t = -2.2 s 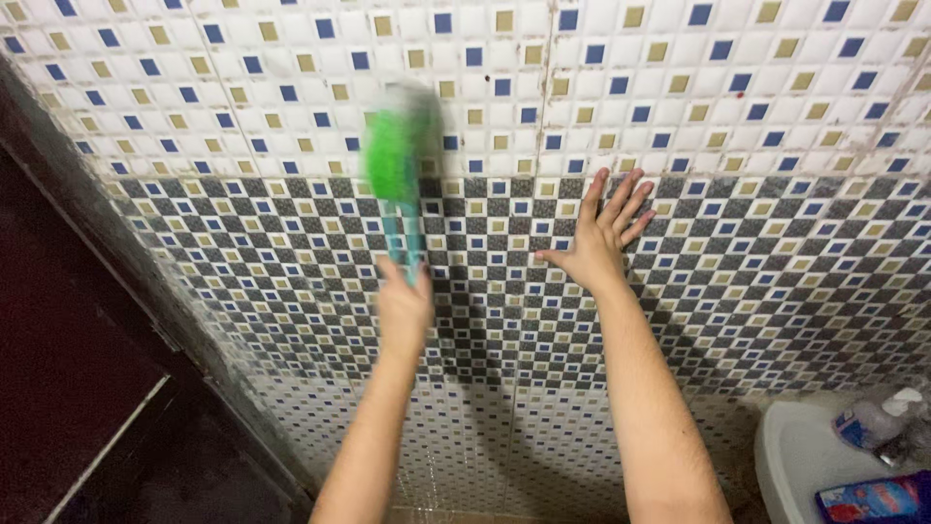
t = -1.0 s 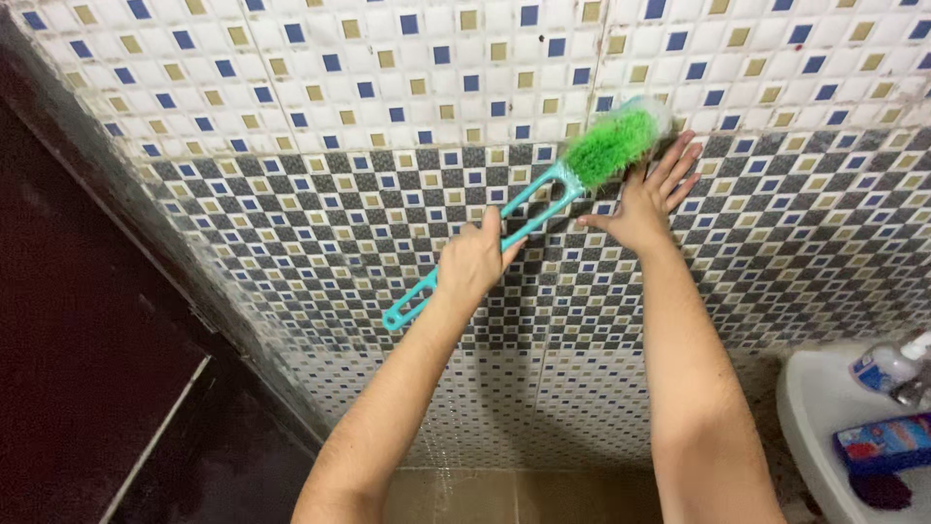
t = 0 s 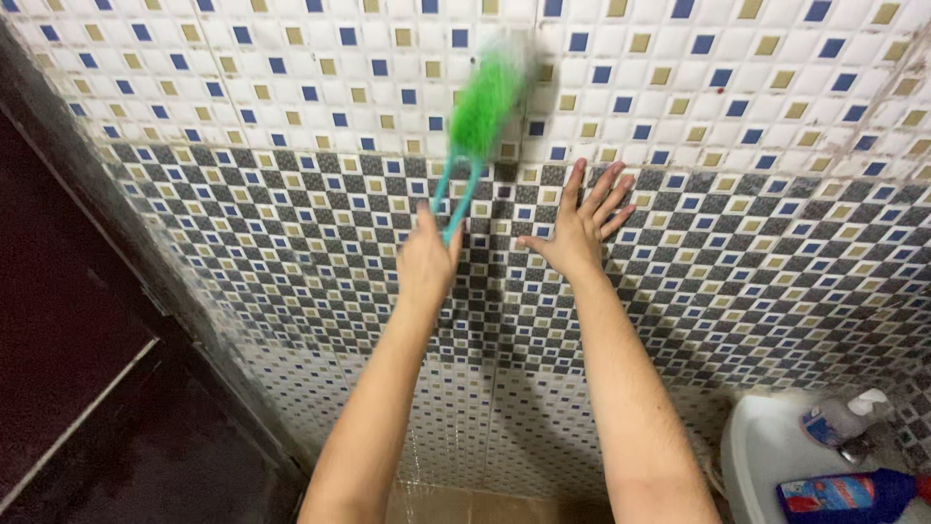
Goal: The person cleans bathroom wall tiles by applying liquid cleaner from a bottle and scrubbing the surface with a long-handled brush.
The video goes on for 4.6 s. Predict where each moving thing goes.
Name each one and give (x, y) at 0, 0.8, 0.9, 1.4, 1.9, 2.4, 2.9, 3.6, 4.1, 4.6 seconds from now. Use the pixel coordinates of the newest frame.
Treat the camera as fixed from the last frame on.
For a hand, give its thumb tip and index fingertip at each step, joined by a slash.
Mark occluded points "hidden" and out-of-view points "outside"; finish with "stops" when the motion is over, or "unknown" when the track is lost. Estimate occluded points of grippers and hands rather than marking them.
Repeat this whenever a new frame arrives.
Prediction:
teal long-handled brush with green bristles: (458, 185) (447, 263) (457, 214) (454, 268) (429, 191) (440, 129) (439, 100) (472, 127) (444, 177) (422, 264)
left hand: (458, 227)/(422, 210) (448, 284)/(415, 265) (452, 249)/(419, 226) (452, 290)/(420, 264) (423, 230)/(389, 208) (439, 191)/(402, 172) (443, 165)/(405, 151) (463, 190)/(424, 163) (437, 214)/(398, 190) (421, 287)/(384, 265)
right hand: (520, 239)/(587, 158) (524, 242)/(596, 161) (525, 243)/(595, 161) (527, 242)/(594, 160) (524, 245)/(595, 164) (524, 246)/(595, 165) (528, 247)/(600, 165) stops

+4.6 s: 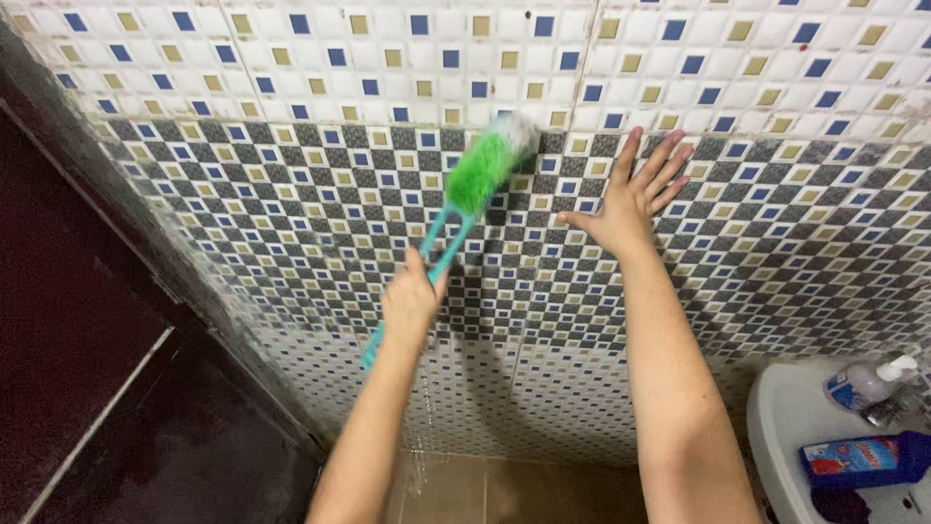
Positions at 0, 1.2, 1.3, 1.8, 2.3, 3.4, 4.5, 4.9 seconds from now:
teal long-handled brush with green bristles: (445, 237) (477, 224) (435, 174) (470, 209) (368, 158) (389, 214) (431, 78) (488, 208)
left hand: (444, 261)/(405, 239) (464, 250)/(427, 226) (429, 215)/(387, 196) (469, 246)/(436, 236) (408, 193)/(385, 203) (428, 241)/(393, 237) (449, 140)/(405, 127) (481, 230)/(448, 210)
right hand: (559, 218)/(644, 129) (557, 218)/(641, 130) (557, 218)/(641, 129) (558, 205)/(644, 121) (535, 206)/(606, 106) (540, 205)/(615, 103) (541, 207)/(614, 102) (548, 201)/(617, 106)

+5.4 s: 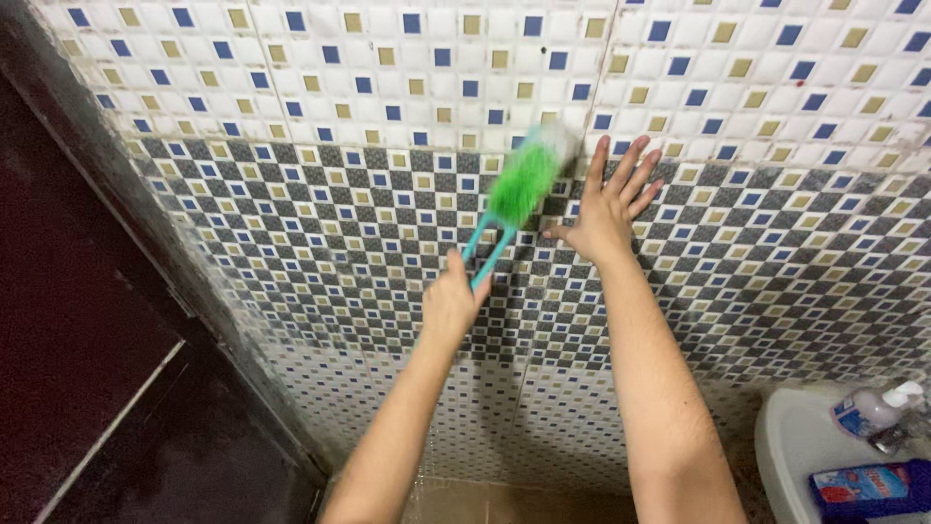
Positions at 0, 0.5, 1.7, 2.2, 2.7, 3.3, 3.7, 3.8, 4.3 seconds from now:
teal long-handled brush with green bristles: (489, 246) (527, 162) (463, 229) (511, 245) (491, 239) (511, 262) (408, 248) (482, 248) (435, 213)
left hand: (489, 270)/(450, 247) (525, 207)/(485, 187) (464, 255)/(429, 251) (506, 274)/(466, 253) (498, 270)/(466, 256) (499, 280)/(458, 261) (442, 270)/(416, 268) (493, 275)/(456, 261) (465, 248)/(424, 240)

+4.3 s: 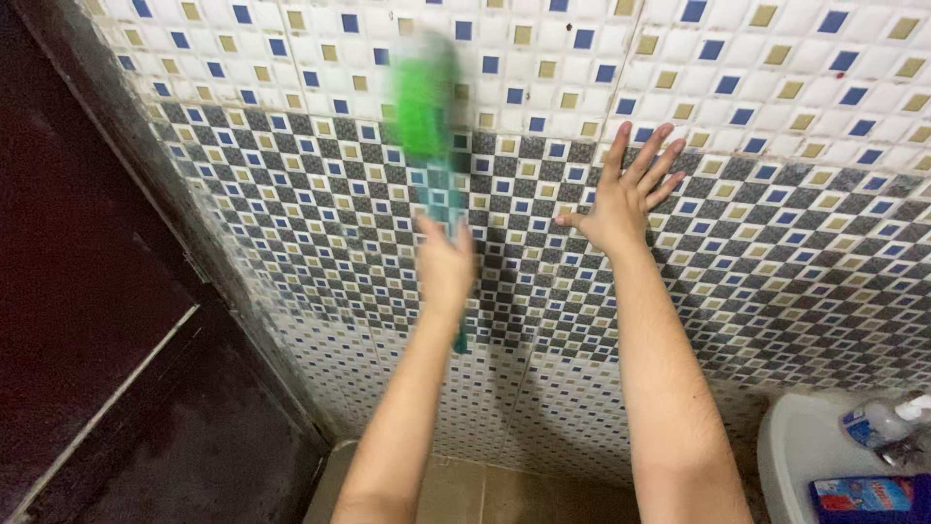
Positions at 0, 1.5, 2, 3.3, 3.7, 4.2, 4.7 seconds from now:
teal long-handled brush with green bristles: (439, 189) (473, 103) (466, 200) (496, 227) (472, 174) (439, 112) (421, 185)
left hand: (466, 226)/(427, 217) (465, 163)/(427, 135) (457, 221)/(430, 195) (497, 250)/(459, 223) (470, 213)/(435, 192) (437, 164)/(396, 132) (412, 216)/(381, 191)
right hand: (553, 220)/(632, 122) (543, 219)/(618, 121) (553, 221)/(635, 126) (553, 216)/(620, 121) (560, 217)/(631, 123) (564, 223)/(640, 131) (524, 205)/(604, 123)

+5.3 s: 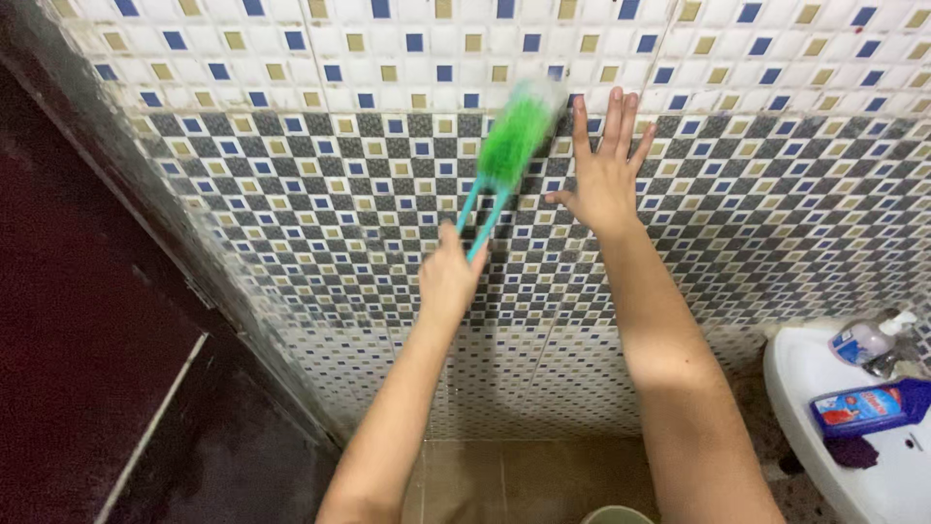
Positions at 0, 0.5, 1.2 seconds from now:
teal long-handled brush with green bristles: (483, 211) (505, 221) (491, 227)
left hand: (484, 242)/(445, 223) (510, 249)/(464, 229) (508, 250)/(468, 246)
right hand: (547, 200)/(582, 98) (555, 208)/(575, 115) (566, 200)/(638, 98)

